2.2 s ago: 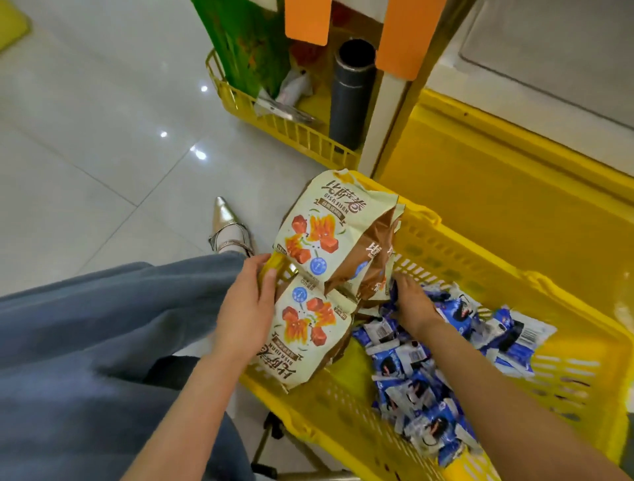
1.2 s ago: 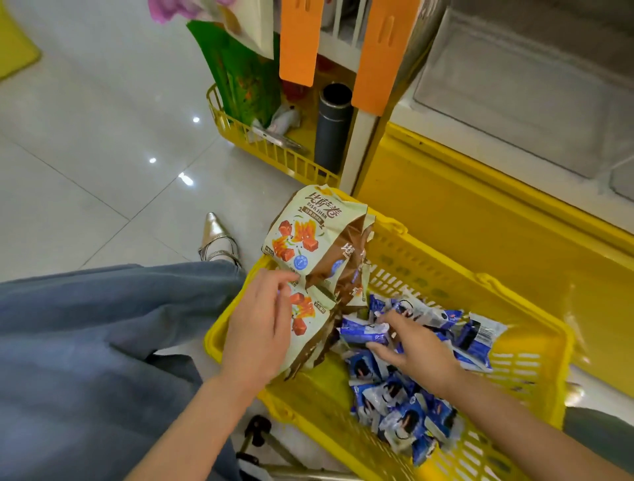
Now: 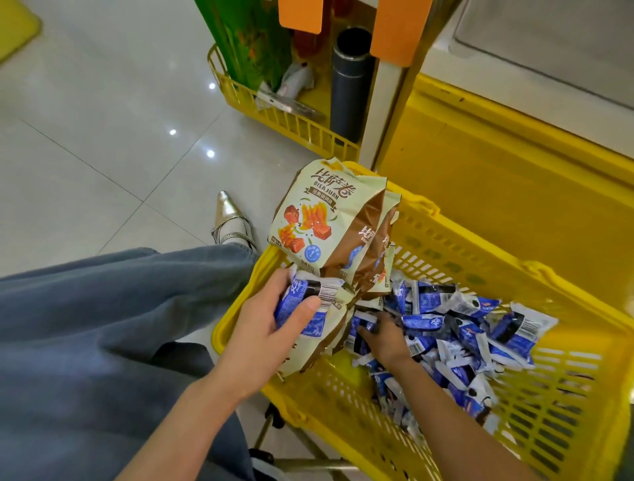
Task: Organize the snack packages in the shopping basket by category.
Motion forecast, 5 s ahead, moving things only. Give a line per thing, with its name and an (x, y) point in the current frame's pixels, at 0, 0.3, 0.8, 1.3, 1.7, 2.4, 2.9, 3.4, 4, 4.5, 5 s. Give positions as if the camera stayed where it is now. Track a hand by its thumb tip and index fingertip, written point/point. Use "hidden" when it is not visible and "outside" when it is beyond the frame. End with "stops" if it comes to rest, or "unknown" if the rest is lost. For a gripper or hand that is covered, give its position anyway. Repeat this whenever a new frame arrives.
small blue snack packet: (307, 303) (327, 327) (338, 330) (316, 303) (346, 336) hidden hidden hidden hidden hidden hidden
handful of small blue snack packets: hidden hidden hidden hidden hidden (444, 317) (425, 303) (438, 311) (463, 414) (449, 440) (449, 440)
left hand: (320, 295)/(318, 279) (341, 325)/(337, 305) (347, 324)/(353, 296) (329, 292)/(330, 271) (359, 328)/(360, 318) (437, 340)/(436, 321) (419, 296)/(393, 273) (435, 297)/(426, 287) (469, 440)/(473, 389) (406, 344)/(410, 330) (390, 336)/(377, 323)
right hand: (356, 327)/(369, 317) (392, 324)/(398, 330) (421, 348)/(416, 327) (365, 368)/(359, 316) (358, 363)/(369, 332) (478, 341)/(493, 306) (438, 306)/(457, 285) (429, 321)/(454, 293) (453, 446)/(482, 394) (454, 327)/(459, 301) (420, 316)/(420, 294)

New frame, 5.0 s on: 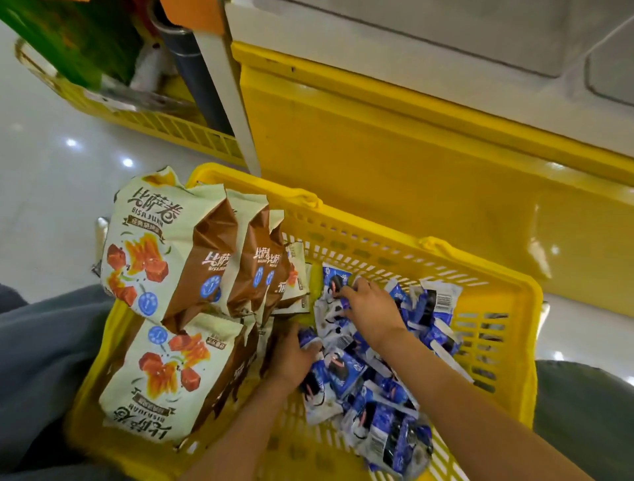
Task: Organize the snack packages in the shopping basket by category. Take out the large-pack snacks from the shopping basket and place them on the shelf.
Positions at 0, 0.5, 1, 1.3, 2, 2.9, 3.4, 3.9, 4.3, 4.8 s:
cream and brown pizza roll bag: (166, 248) (166, 248) (166, 248) (174, 245) outside outside (212, 382) (296, 457) (250, 358) (234, 362)
cream and brown pizza roll bag: (173, 377) (173, 377) (173, 377) (173, 377) (173, 377) (240, 435) outside outside (503, 402) (559, 414)
left hand: (321, 337)/(308, 326) (332, 342)/(324, 316) (212, 321)/(232, 298) (153, 243)/(149, 222) outside outside (221, 380)/(184, 306) outside/(277, 333) (264, 387)/(232, 304) (260, 402)/(204, 263)
right hand: (346, 308)/(343, 284) (371, 318)/(364, 294) (299, 299)/(304, 264) (187, 247)/(232, 230) (205, 345)/(252, 293) (244, 438)/(282, 392) outside/(431, 391) outside/(452, 415) outside/(609, 297) unknown

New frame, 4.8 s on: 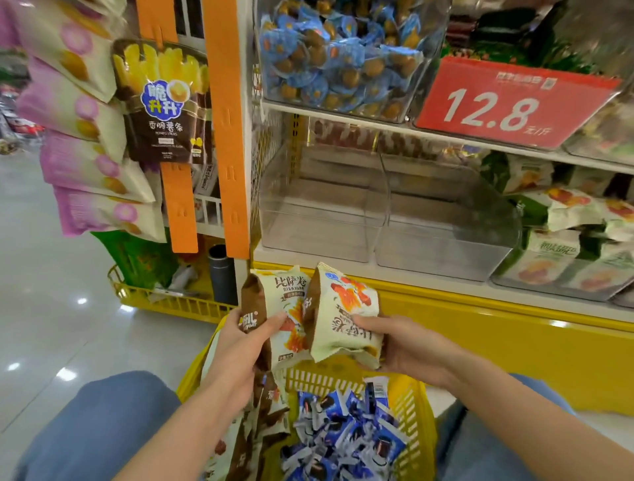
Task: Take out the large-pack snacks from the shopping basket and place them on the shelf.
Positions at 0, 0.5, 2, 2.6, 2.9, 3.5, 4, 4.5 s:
cream and brown pizza roll bag: (279, 315) (320, 303) (340, 200) (340, 182) (340, 181) (368, 210) (414, 246) (440, 191)
cream and brown pizza roll bag: (345, 315) (376, 336) (428, 204) (409, 194) (405, 185) stops
left hand: (287, 315)/(268, 303) (333, 307)/(320, 297) (319, 202)/(319, 192) (323, 184)/(319, 172) (322, 184)/(317, 173) (345, 208)/(345, 199) (400, 244)/(397, 238) (424, 215)/(408, 179)
right hand: (347, 324)/(340, 326) (376, 315)/(370, 275) (425, 200)/(447, 175) (393, 187)/(397, 171) (397, 178)/(398, 159) (410, 169)/(403, 173) (423, 236)/(433, 218) (446, 193)/(438, 200)

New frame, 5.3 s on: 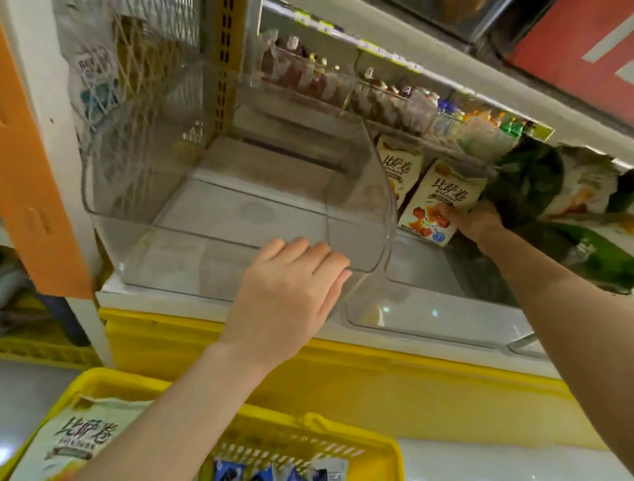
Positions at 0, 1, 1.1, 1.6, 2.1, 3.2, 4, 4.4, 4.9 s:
cream and brown pizza roll bag: (79, 441) (79, 441) (79, 441) (79, 441) (72, 479) outside outside (186, 353) (322, 214)
cream and brown pizza roll bag: hidden hidden hidden hidden hidden (111, 465) (183, 474) (450, 313) (451, 213)
left hand: (341, 262)/(334, 263) (355, 280)/(353, 246) (354, 305)/(355, 267) outside outside outside outside (79, 339)/(153, 288) (309, 207)/(292, 198)
right hand: (437, 203)/(454, 202) (432, 297)/(424, 273) (429, 332)/(430, 284) outside (88, 480)/outside outside (196, 455)/outside (516, 328)/(427, 305) (455, 206)/(454, 210)

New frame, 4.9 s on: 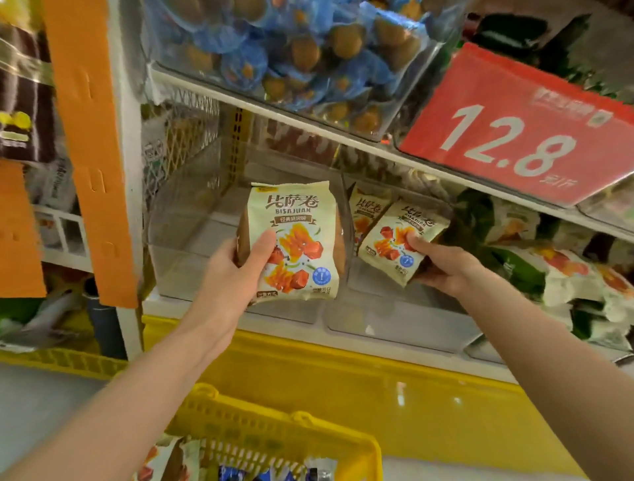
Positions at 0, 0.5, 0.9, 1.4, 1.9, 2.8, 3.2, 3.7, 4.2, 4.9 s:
cream and brown pizza roll bag: (292, 241) (289, 222) (297, 231) (353, 313) (435, 257) (412, 248) stops
cream and brown pizza roll bag: (401, 241) (375, 229) (370, 233) stops
left hand: (279, 236)/(276, 232) (267, 212)/(271, 214) (280, 222)/(277, 216) (369, 325)/(360, 277) (328, 270)/(314, 272) (314, 272)/(307, 283) (311, 305)/(312, 271) (49, 473)/(57, 444) outside outside
right hand: (402, 236)/(406, 239) (358, 239)/(369, 231) (371, 229)/(383, 224) (357, 322)/(358, 275) (426, 254)/(444, 218) (411, 234)/(417, 207) (384, 322)/(395, 284) (234, 447)/(238, 415) outside outside

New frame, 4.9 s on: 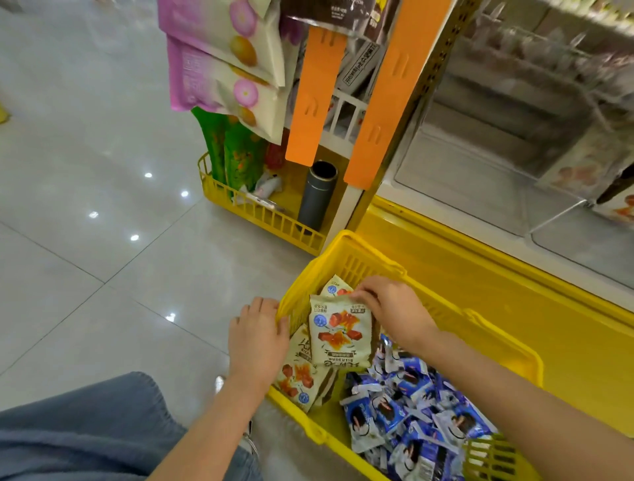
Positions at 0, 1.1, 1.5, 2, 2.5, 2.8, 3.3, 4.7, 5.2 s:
cream and brown pizza roll bag: (341, 332) (354, 331) (312, 282) (297, 278) (296, 295) (365, 328) (402, 363) (444, 333) (514, 293)
cream and brown pizza roll bag: (337, 288) (337, 288) (337, 288) (337, 308) (365, 301) (399, 385) (444, 417) (443, 412) (545, 346)
left hand: (283, 308)/(279, 298) (349, 314)/(337, 258) (318, 286)/(295, 273) (299, 285)/(276, 271) (301, 298)/(271, 280) (359, 327)/(333, 304) (398, 365)/(374, 336) (413, 326)/(405, 320) (461, 273)/(442, 259)
right hand: (350, 289)/(352, 297) (343, 342)/(348, 306) (341, 286)/(332, 284) (338, 304)/(345, 315) (375, 294)/(378, 282) (407, 353)/(398, 326) (434, 364)/(438, 341) (447, 413)/(479, 397) (565, 347)/(573, 335)

